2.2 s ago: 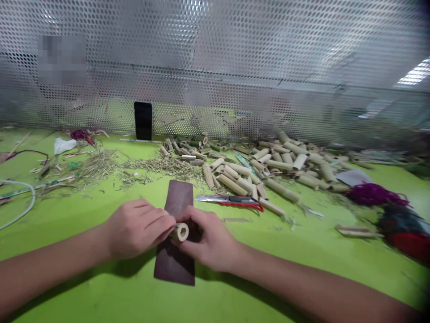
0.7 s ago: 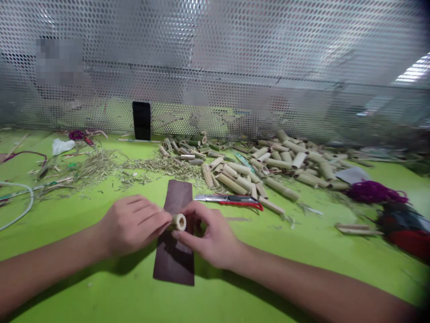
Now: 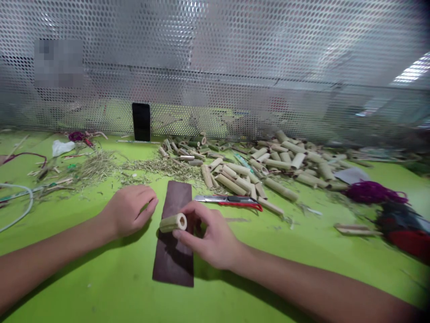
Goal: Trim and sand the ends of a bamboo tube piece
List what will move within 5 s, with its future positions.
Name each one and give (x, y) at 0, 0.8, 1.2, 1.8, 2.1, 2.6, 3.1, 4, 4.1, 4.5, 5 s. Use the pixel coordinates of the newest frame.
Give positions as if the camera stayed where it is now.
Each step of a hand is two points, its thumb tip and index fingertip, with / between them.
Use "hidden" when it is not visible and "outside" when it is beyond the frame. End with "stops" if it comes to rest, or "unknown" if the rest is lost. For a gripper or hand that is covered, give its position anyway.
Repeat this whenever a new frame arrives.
pale hollow bamboo tube: (173, 223) (177, 221) (174, 219) (177, 217) (177, 217) (177, 216) (178, 216) (181, 216) (178, 227) (172, 267) (187, 217)
left hand: (156, 198)/(152, 208) (170, 220)/(170, 223) (165, 211)/(166, 215) (171, 222)/(169, 221) (170, 219)/(167, 223) (171, 223)/(167, 220) (168, 220)/(164, 223) (167, 256)/(178, 211) (166, 259)/(178, 213) (164, 263)/(176, 214) (163, 264)/(178, 212)
right hand: (173, 232)/(178, 223) (174, 231)/(180, 223) (172, 229)/(179, 221) (171, 229)/(182, 220) (171, 230)/(182, 220) (172, 226)/(182, 217) (175, 220)/(183, 218) (178, 228)/(177, 219) (176, 237)/(173, 227) (171, 264)/(168, 254) (179, 225)/(176, 216)

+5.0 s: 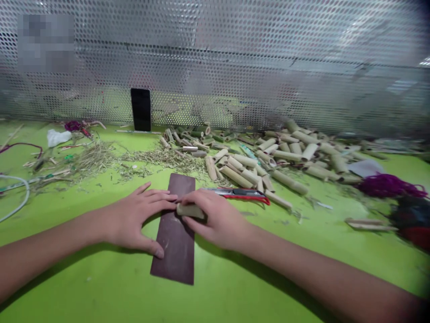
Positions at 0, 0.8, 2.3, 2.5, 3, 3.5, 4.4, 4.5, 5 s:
pale hollow bamboo tube: (190, 211) (191, 212) (179, 223) (175, 227) (182, 207) (168, 243) (175, 227) (171, 235) (180, 211)
left hand: (164, 259)/(180, 205) (163, 258)/(177, 207) (163, 260)/(178, 196) stops
right hand: (182, 219)/(178, 210) (188, 203)/(192, 208) (175, 225)/(179, 224) (173, 233)/(177, 229) (180, 217)/(183, 219) (173, 241)/(174, 239) (175, 225)/(176, 221) (173, 231)/(175, 227) (179, 224)/(180, 221)

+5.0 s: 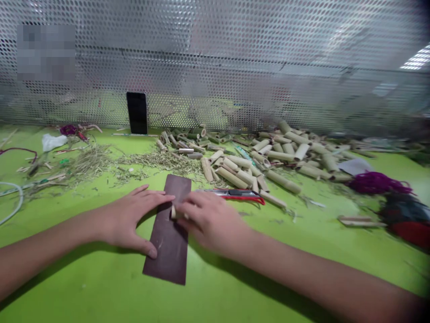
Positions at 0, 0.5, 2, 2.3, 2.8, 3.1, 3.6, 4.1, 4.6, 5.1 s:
pale hollow bamboo tube: (177, 213) (166, 240) (176, 213) (177, 223) (175, 225) (176, 216) (182, 205) (187, 195) (218, 167) hidden
dark brown sandpaper sheet: (171, 231) (169, 226) (171, 229) (170, 231) (170, 233) (171, 230) (171, 222) (171, 229) stops
right hand: (176, 225)/(176, 222) (174, 240)/(169, 238) (178, 224)/(170, 221) (177, 227)/(171, 225) (173, 227)/(172, 221) (177, 223)/(172, 222) (173, 241)/(160, 236) (187, 199)/(176, 189) (217, 166)/(217, 165) (229, 135)/(229, 135)

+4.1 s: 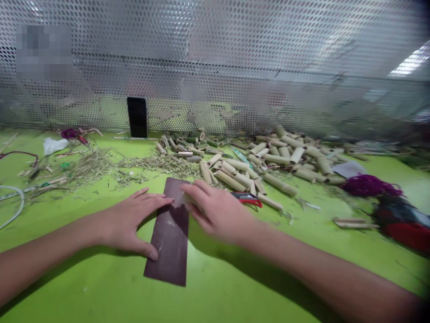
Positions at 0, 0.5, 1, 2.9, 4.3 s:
pale hollow bamboo tube: (187, 199) (217, 171) hidden hidden hidden
dark brown sandpaper sheet: (171, 232) (172, 233) (170, 231) (170, 230) (142, 246)
left hand: (161, 263)/(173, 201) (162, 262)/(173, 201) (161, 259)/(174, 201) (162, 257)/(175, 203) (160, 217)/(167, 211)
right hand: (188, 203)/(177, 193) (216, 170)/(216, 169) (227, 141)/(227, 140) (209, 134)/(211, 129) (197, 141)/(189, 151)

